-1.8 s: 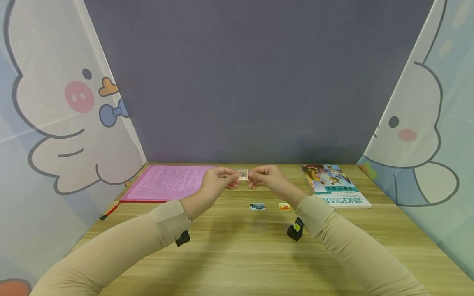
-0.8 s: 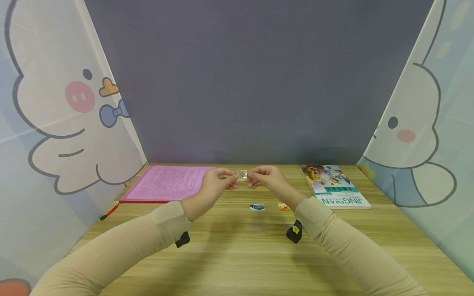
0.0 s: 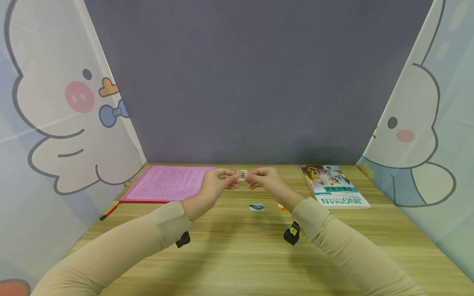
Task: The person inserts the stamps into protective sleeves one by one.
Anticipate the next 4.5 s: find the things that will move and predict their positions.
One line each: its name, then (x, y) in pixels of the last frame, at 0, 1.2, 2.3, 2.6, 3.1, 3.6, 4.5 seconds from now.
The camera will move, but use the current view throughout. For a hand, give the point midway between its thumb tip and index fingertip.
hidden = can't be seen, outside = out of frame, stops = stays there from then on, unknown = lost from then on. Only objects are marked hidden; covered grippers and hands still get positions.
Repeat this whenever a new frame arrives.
small square stamp in clear sleeve: (242, 175) (239, 177) (234, 189) (231, 196) (228, 204) stops
left hand: (237, 178) (235, 179) (227, 192) (224, 200) (222, 210) (223, 210) (219, 207)
right hand: (244, 179) (243, 177) (236, 192) (234, 201) (232, 209) (233, 210) (238, 201)

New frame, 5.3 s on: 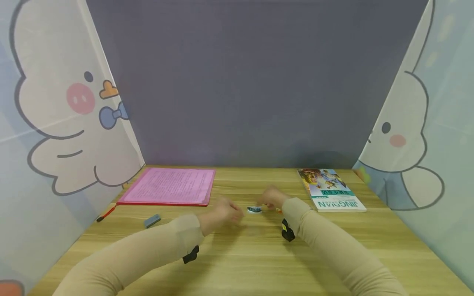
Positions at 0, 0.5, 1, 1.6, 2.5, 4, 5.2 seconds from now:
blue-green stamp: (254, 210) (254, 210) (253, 209) (253, 208) (258, 204) (260, 172) (258, 173)
clear plastic sleeve: (254, 230) (254, 230) (255, 229) (256, 230) (249, 218) (242, 179) (242, 179)
left hand: (241, 219) (250, 231) (251, 233) (250, 236) (246, 228) (240, 184) (239, 182)
right hand: (260, 206) (262, 210) (262, 211) (257, 215) (260, 212) (261, 180) (259, 181)

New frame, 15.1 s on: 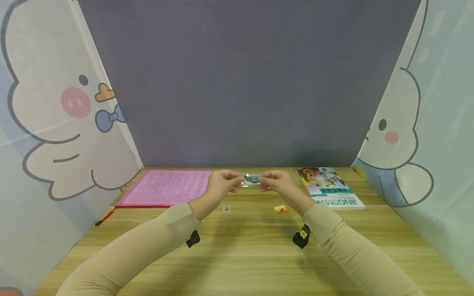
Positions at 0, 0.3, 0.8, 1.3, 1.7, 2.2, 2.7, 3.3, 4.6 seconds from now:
blue-green stamp: (251, 179) (250, 180) (250, 180) (251, 180) (252, 180) (253, 188) (252, 198) (252, 204) (252, 206)
clear plastic sleeve: (250, 180) (250, 180) (250, 180) (251, 180) (252, 181) (253, 188) (252, 198) (252, 204) (252, 206)
left hand: (243, 180) (243, 180) (242, 180) (242, 180) (244, 182) (246, 190) (244, 198) (244, 206) (243, 209)
right hand: (258, 180) (257, 181) (256, 182) (259, 179) (260, 180) (260, 190) (259, 201) (259, 207) (259, 210)

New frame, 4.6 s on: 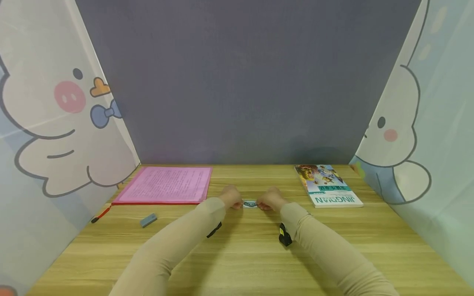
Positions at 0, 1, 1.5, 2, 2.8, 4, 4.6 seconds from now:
yellow-orange stamp: (278, 207) (278, 207) (278, 207) (278, 207) (279, 206) (281, 202) (274, 195)
clear plastic sleeve: hidden hidden hidden hidden (284, 230) (283, 225) (276, 210)
left hand: (241, 207) (241, 204) (243, 202) (270, 214) (284, 235) (282, 232) (277, 219)
right hand: (257, 207) (256, 205) (263, 195) (277, 199) (279, 208) (281, 204) (276, 197)

